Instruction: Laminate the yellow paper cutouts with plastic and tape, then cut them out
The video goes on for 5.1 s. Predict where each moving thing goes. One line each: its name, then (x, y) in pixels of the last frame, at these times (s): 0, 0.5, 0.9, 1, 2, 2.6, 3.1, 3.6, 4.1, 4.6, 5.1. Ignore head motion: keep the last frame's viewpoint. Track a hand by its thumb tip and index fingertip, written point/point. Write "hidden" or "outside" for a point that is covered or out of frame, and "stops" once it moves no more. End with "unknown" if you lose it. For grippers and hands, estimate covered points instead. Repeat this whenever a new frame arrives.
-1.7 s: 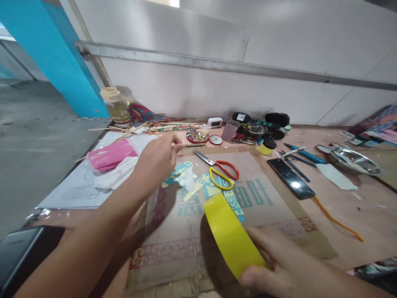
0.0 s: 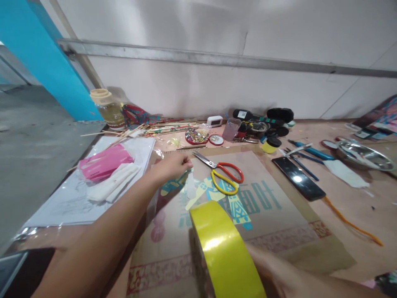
yellowish roll of clear packing tape: (225, 252) (223, 241) (220, 244) (220, 245) (216, 250) (216, 250) (216, 250) (234, 242) (260, 235) stops
scissors with red and yellow handles: (218, 169) (218, 169) (218, 169) (218, 169) (218, 169) (218, 169) (216, 170) (220, 173) (220, 173) (220, 168) (290, 176)
left hand: (190, 164)/(186, 168) (190, 161)/(188, 166) (190, 163)/(189, 167) (189, 161)/(187, 165) (185, 162)/(183, 164) (185, 163)/(184, 165) (198, 157)/(194, 159) (198, 154)/(195, 156) (202, 164)/(200, 166) stops
right hand: outside/(211, 289) outside/(202, 267) unknown

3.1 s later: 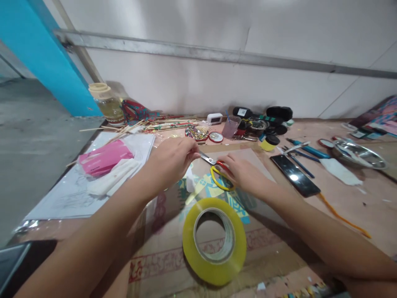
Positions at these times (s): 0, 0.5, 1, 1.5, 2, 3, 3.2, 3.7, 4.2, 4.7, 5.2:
yellowish roll of clear packing tape: (214, 240) (232, 235) (257, 229) (257, 229) (257, 229) (257, 229) (257, 229) (270, 175) (268, 163) stops
scissors with red and yellow handles: (215, 166) (220, 169) (220, 169) (219, 164) (287, 171) (266, 171) (260, 187) (248, 158) (219, 149) stops
strip of clear tape: hidden hidden hidden hidden hidden (201, 152) (179, 140) (180, 144) (189, 154) (190, 161) (186, 163)
left hand: (198, 154)/(194, 155) (199, 150)/(195, 153) (202, 160)/(200, 163) (202, 160)/(199, 162) (201, 159)/(199, 162) (181, 133)/(179, 136) (170, 125)/(168, 127) (181, 134)/(177, 137) (188, 141)/(184, 144) (190, 146)/(187, 153) (185, 147)/(179, 155)
right hand: (220, 172)/(214, 165) (238, 213)/(228, 191) (249, 185)/(242, 187) (224, 169)/(216, 161) (279, 137)/(291, 147) (265, 184)/(266, 175) (265, 213)/(254, 191) (260, 161)/(246, 157) (223, 151)/(212, 146) (218, 170)/(210, 161) (211, 195)/(206, 199)

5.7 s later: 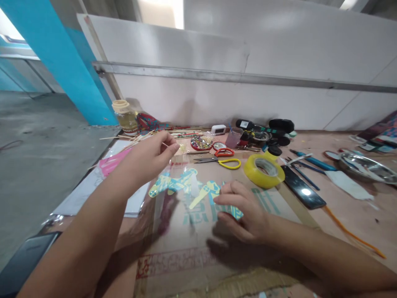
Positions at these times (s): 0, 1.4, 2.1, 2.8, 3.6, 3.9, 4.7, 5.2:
strip of clear tape: (180, 158) (167, 153) (184, 170) (193, 175) (202, 186) stops
left hand: (179, 145)/(173, 151) (170, 118)/(167, 142) (186, 157)/(176, 162) (191, 162)/(185, 165) (198, 169)/(196, 172) (197, 170)/(196, 173) (201, 171)/(200, 172) (202, 173)/(200, 173)
right hand: (222, 210)/(215, 204) (182, 205)/(183, 187) (201, 200)/(198, 195) (202, 194)/(199, 196) (214, 213)/(209, 212) (211, 209)/(209, 210) (206, 204)/(203, 202) (208, 204)/(202, 202)

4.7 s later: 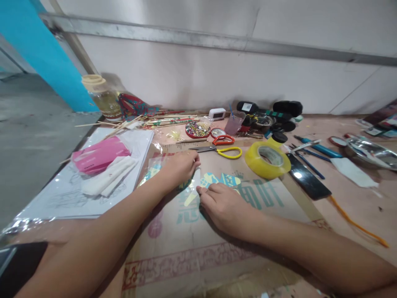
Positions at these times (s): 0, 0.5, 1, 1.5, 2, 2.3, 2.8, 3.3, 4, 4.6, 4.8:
yellow paper cutout with teal flower and white back: (195, 180) (195, 180) (195, 180) (198, 181) (199, 181) (201, 184) (201, 186) (209, 184) (201, 180) (171, 153) (214, 166)
strip of clear tape: (196, 177) (197, 178) (195, 178) (196, 181) (195, 180) (196, 182) (196, 182) (202, 178) (196, 176) (167, 149) (196, 156)
left hand: (197, 163)/(196, 163) (198, 165)/(196, 164) (191, 161)/(190, 157) (197, 173)/(191, 167) (182, 193)/(184, 179) (184, 196)/(186, 183) (186, 198)/(183, 189) (204, 179)/(194, 192) (201, 174)/(192, 184) (175, 155)/(164, 164) (195, 169)/(179, 179)
right hand: (204, 201)/(200, 198) (205, 201)/(198, 197) (205, 200)/(201, 199) (204, 217)/(198, 193) (210, 217)/(199, 194) (204, 210)/(203, 202) (206, 190)/(205, 194) (215, 176)/(212, 178) (210, 182)/(206, 173) (207, 188)/(203, 176) (213, 177)/(214, 154)

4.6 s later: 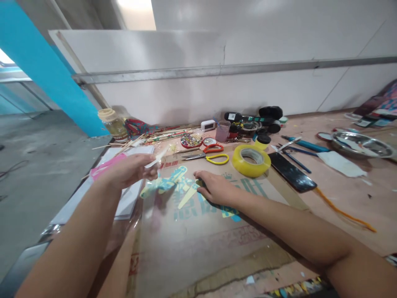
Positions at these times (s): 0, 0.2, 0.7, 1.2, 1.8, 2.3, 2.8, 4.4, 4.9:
scissors with red and yellow handles: (207, 155) (207, 155) (207, 155) (207, 155) (207, 155) (207, 155) (207, 155) hidden (232, 131)
yellow paper cutout with teal flower and white back: (158, 158) (176, 161) (204, 183) (223, 154) (222, 166) (226, 161) (221, 166) (176, 144) (179, 143)
strip of clear tape: (159, 157) (176, 159) (203, 182) (222, 152) (222, 164) (225, 159) (221, 164) (178, 134) (180, 137)
left hand: (165, 162)/(158, 169) (175, 168)/(166, 177) (193, 172)/(193, 184) (228, 167)/(215, 174) (225, 180)/(217, 184) (217, 171)/(213, 159) (221, 187)/(222, 178) (179, 148)/(176, 167) (182, 147)/(181, 165)
right hand: (198, 189)/(195, 179) (199, 178)/(198, 159) (217, 179)/(215, 185) (224, 166)/(220, 175) (223, 158)/(227, 153) (230, 151)/(231, 147) (227, 155)/(228, 147) unknown

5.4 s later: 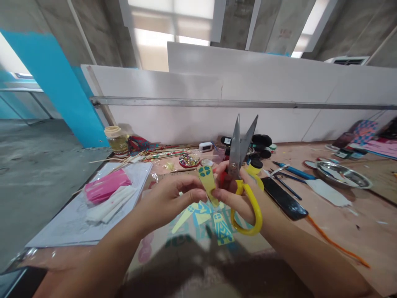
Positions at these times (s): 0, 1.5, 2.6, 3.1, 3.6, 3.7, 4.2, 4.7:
scissors with red and yellow handles: hidden (253, 166) (222, 177) (218, 181) (214, 202) (213, 202) (216, 204) (217, 203)
yellow paper cutout with teal flower and white back: (208, 184) (218, 187) (193, 220) (170, 153) (173, 153) (177, 155) (180, 157) (179, 157)
strip of clear tape: (208, 180) (218, 187) (195, 217) (170, 149) (171, 147) (175, 149) (180, 151) (181, 151)
left hand: (209, 193)/(208, 199) (203, 183)/(209, 183) (179, 220)/(180, 230) (172, 162)/(173, 175) (177, 164)/(178, 179) (181, 166)/(183, 181) (184, 167)/(186, 180) (185, 169)/(187, 180)

